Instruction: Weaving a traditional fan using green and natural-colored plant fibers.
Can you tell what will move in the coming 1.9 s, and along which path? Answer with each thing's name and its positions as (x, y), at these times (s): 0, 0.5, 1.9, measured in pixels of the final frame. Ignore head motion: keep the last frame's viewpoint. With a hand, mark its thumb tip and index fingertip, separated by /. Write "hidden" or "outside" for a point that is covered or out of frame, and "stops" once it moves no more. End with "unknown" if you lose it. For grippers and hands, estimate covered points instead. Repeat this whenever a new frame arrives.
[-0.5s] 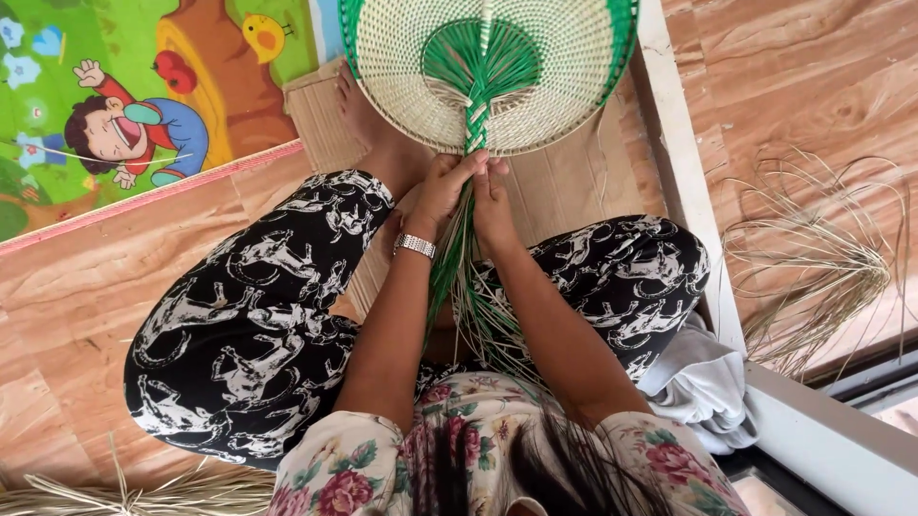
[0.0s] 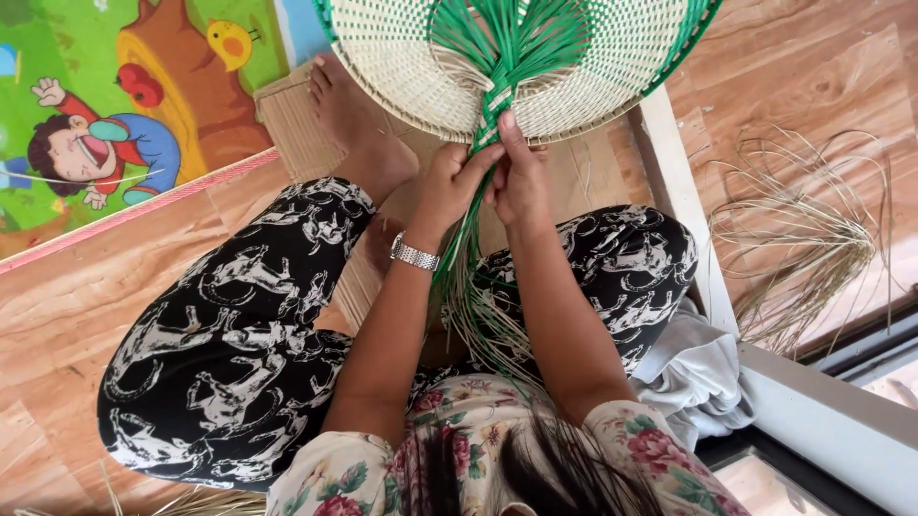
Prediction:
green and cream woven fan: (505, 43) (509, 54) (461, 36)
left hand: (496, 151)/(492, 185) (496, 156)/(487, 196) (500, 202)/(494, 200)
right hand: (512, 131)/(495, 152) (500, 120)/(495, 138) (490, 113)/(501, 130)

